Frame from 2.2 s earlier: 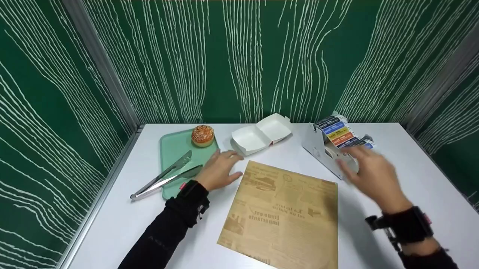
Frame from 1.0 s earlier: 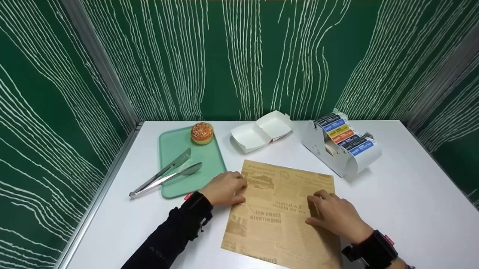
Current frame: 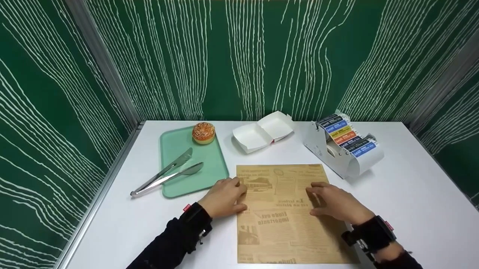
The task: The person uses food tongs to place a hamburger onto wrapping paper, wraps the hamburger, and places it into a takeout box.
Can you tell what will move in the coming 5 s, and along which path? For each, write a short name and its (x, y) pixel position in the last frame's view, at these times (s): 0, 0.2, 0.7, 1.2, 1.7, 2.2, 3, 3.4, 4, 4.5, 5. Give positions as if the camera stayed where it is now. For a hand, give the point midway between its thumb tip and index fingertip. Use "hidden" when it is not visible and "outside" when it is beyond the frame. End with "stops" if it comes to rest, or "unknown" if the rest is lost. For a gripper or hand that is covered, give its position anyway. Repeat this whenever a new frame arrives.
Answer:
metal food tongs: (167, 173) (167, 173) (167, 173) (167, 173) (162, 179) (160, 179) (163, 180) (163, 179) (168, 179) (169, 172) (178, 153)
sesame seed hamburger: (204, 133) (204, 133) (204, 133) (204, 133) (209, 141) stops
left hand: (255, 199) (253, 199) (248, 188) (222, 185) (212, 198) (202, 182) (144, 192) (147, 196) (157, 200) (159, 192) (176, 171)
right hand: (317, 201) (317, 201) (316, 200) (317, 200) (317, 201) (318, 201) (317, 201) (318, 201) (318, 200) (317, 191) (309, 180)

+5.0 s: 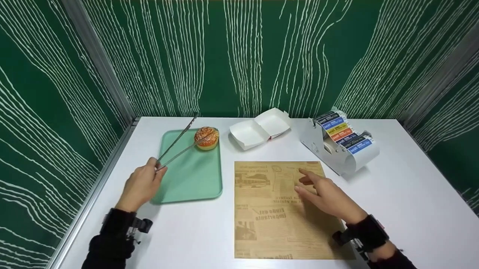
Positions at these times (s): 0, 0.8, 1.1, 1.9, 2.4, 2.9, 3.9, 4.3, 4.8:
metal food tongs: (175, 149) (239, 135) (256, 142) (278, 153) (280, 154) (285, 155) (254, 155) (232, 148) (224, 146)
left hand: (173, 168) (226, 154) (240, 159) (261, 175) (273, 179) (267, 191) (261, 212) stops
right hand: (307, 177) (286, 160) (279, 154) (278, 159) (280, 158) (288, 158) (267, 161) (248, 156) (240, 153)

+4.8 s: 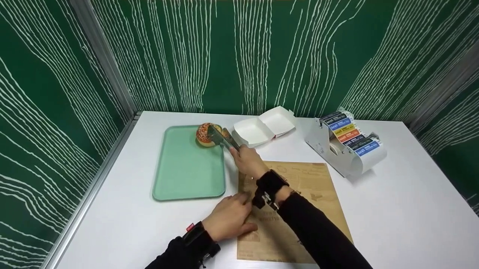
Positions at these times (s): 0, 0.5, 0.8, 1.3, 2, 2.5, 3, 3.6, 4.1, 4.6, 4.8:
metal food tongs: (229, 143) (229, 143) (231, 143) (232, 143) (237, 140) (240, 140) (260, 142) (278, 149) (300, 161) (312, 178) (317, 182)
sesame seed hamburger: (208, 135) (207, 135) (207, 135) (208, 135) (209, 132) (211, 132) (227, 131) (243, 138) (263, 147) (274, 166) (279, 171)
right hand: (244, 151) (244, 151) (245, 151) (246, 151) (251, 148) (255, 149) (276, 151) (294, 160) (315, 172) (331, 190) (338, 195)

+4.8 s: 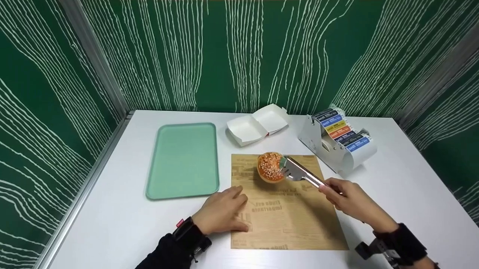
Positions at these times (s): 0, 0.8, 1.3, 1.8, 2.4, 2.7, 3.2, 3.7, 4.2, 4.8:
metal food tongs: (310, 178) (318, 189) (319, 189) (323, 182) (318, 157) (306, 149) (299, 148) (289, 149) (285, 149) (273, 148)
sesame seed hamburger: (272, 167) (279, 179) stops
left hand: (257, 214) (257, 214) (256, 214) (256, 215) (256, 214) (256, 214) (256, 208) (262, 176) (259, 170) (250, 171)
right hand: (330, 190) (337, 200) (337, 202) (341, 193) (326, 162) (312, 154) (300, 151) (292, 142) (285, 147) (281, 157)

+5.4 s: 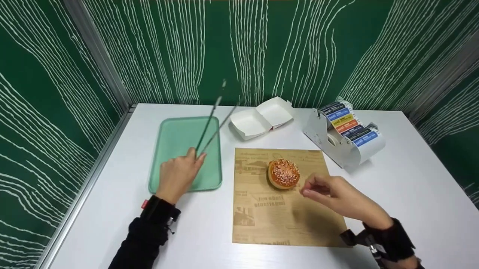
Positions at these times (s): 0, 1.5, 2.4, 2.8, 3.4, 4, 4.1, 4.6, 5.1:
metal food tongs: (212, 130) (176, 150) stops
left hand: (207, 158) (172, 173) (236, 157) (241, 157) (250, 158) (279, 167) (282, 170) (290, 179) (288, 180)
right hand: (312, 192) (321, 205) (318, 210) stops

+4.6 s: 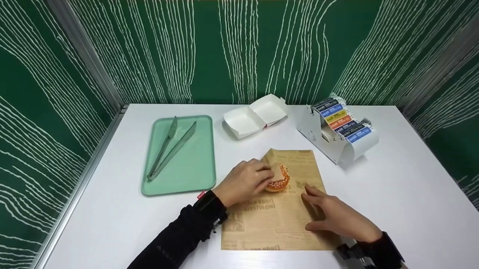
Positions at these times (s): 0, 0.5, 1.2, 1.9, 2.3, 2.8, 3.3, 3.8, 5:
right hand: (312, 211) (336, 236) (330, 204) (313, 185) (303, 174) (292, 171) (289, 171) (284, 171) (292, 167)

